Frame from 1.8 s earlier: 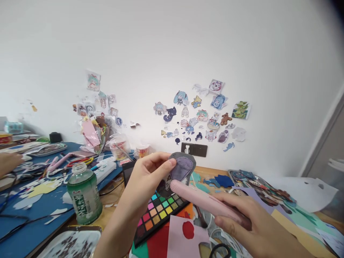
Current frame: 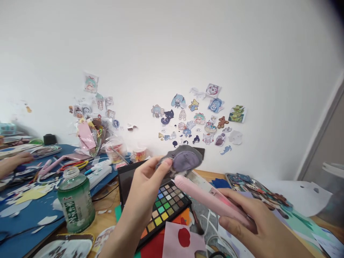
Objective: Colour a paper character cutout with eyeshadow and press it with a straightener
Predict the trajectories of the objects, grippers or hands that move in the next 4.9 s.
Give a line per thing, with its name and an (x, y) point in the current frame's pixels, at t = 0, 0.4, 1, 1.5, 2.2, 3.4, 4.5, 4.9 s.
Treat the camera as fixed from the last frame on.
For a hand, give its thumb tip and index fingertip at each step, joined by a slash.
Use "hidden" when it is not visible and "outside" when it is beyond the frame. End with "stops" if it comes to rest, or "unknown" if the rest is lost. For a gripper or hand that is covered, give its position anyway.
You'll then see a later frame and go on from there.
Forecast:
pink hair straightener: (215, 201) (225, 181) (247, 195) (245, 196) (227, 186) (220, 193) (220, 184) (195, 255)
grey and purple character cutout: (181, 161) (187, 189) (202, 187) (197, 174) (198, 193) (179, 178) (175, 181) (172, 175)
left hand: (172, 158)/(175, 162) (189, 175)/(183, 180) (204, 186)/(208, 194) (200, 176)/(205, 175) (200, 191)/(200, 196) (189, 188)/(187, 174) (180, 169)/(177, 174) (176, 160)/(172, 165)
right hand: (219, 211)/(214, 193) (212, 201)/(207, 189) (211, 202)/(216, 195) (224, 194)/(212, 191) (231, 189)/(220, 207) (223, 199)/(214, 193) (222, 191)/(219, 178) outside

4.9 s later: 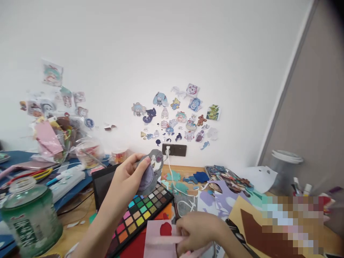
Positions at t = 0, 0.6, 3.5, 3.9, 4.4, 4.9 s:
pink hair straightener: (175, 244) (182, 251) stops
grey and purple character cutout: (150, 172) (177, 187) hidden hidden hidden hidden
light blue twin-tailed character cutout: hidden hidden (242, 167) (205, 191) (195, 177) (213, 201)
left hand: (153, 156)/(151, 162) (182, 176)/(179, 179) (182, 182)/(180, 189) (198, 188)/(199, 193) (189, 176)/(191, 187) (210, 201)/(200, 189)
right hand: outside/(181, 247) (181, 193)/(182, 201) (238, 160)/(237, 159) (207, 188)/(201, 176) (204, 178)/(202, 175) (205, 183)/(210, 187)

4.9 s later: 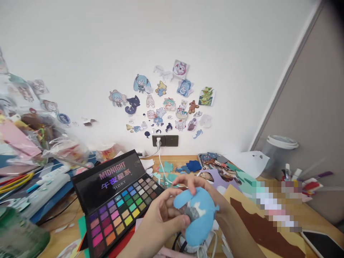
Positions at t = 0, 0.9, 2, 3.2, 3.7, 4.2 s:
light blue twin-tailed character cutout: (196, 214) (173, 194) (168, 214) hidden hidden (201, 160)
left hand: (192, 216)/(184, 197) (170, 182)/(172, 183) (172, 184)/(192, 199) (117, 165)/(122, 158) (108, 165)/(113, 159) (116, 167)/(122, 164)
right hand: (188, 193)/(194, 196) (183, 178)/(174, 175) (174, 196)/(170, 196) unknown

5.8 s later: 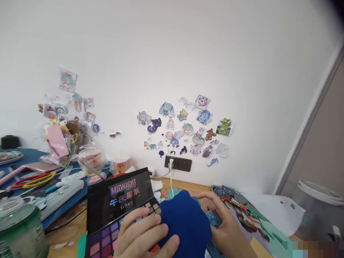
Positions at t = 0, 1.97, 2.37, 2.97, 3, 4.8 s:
light blue twin-tailed character cutout: (214, 224) (220, 197) (212, 209) (189, 245) (189, 246) (218, 197)
dark blue felt piece: (184, 224) (207, 193) (197, 193) (174, 193) (173, 194) (201, 199)
left hand: (163, 235)/(179, 244) (112, 184)/(112, 181) (156, 189)/(155, 186) (164, 193)/(164, 196) (163, 193)/(163, 195) (137, 181)/(138, 184)
right hand: (196, 215)/(196, 199) (208, 175)/(208, 175) unknown

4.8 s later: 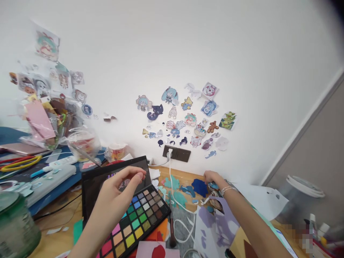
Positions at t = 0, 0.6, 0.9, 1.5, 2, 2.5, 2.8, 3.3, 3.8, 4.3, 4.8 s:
light blue twin-tailed character cutout: (214, 186) (209, 184) (186, 218) (149, 179) (163, 192) (199, 242) (214, 226) hidden hidden hidden hidden
left hand: (142, 172)/(142, 174) (170, 189)/(174, 198) (188, 216)/(183, 225) (147, 178)/(138, 189) (161, 188)/(152, 200) (195, 234)/(182, 247) (196, 243)/(191, 245) outside outside outside outside
right hand: (199, 163)/(199, 161) (202, 167)/(199, 169) (184, 186)/(180, 193) (185, 181)/(184, 179) (184, 177)/(179, 179) (202, 245)/(198, 249) (216, 221)/(215, 230) (226, 190)/(227, 198) outside outside outside

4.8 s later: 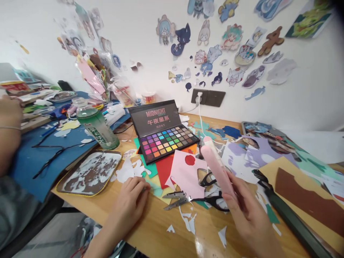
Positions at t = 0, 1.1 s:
pink hair straightener: (221, 174) (199, 203)
left hand: (148, 189)/(150, 191) (161, 193)/(161, 194)
right hand: (225, 193)/(225, 172) (210, 217)/(207, 191)

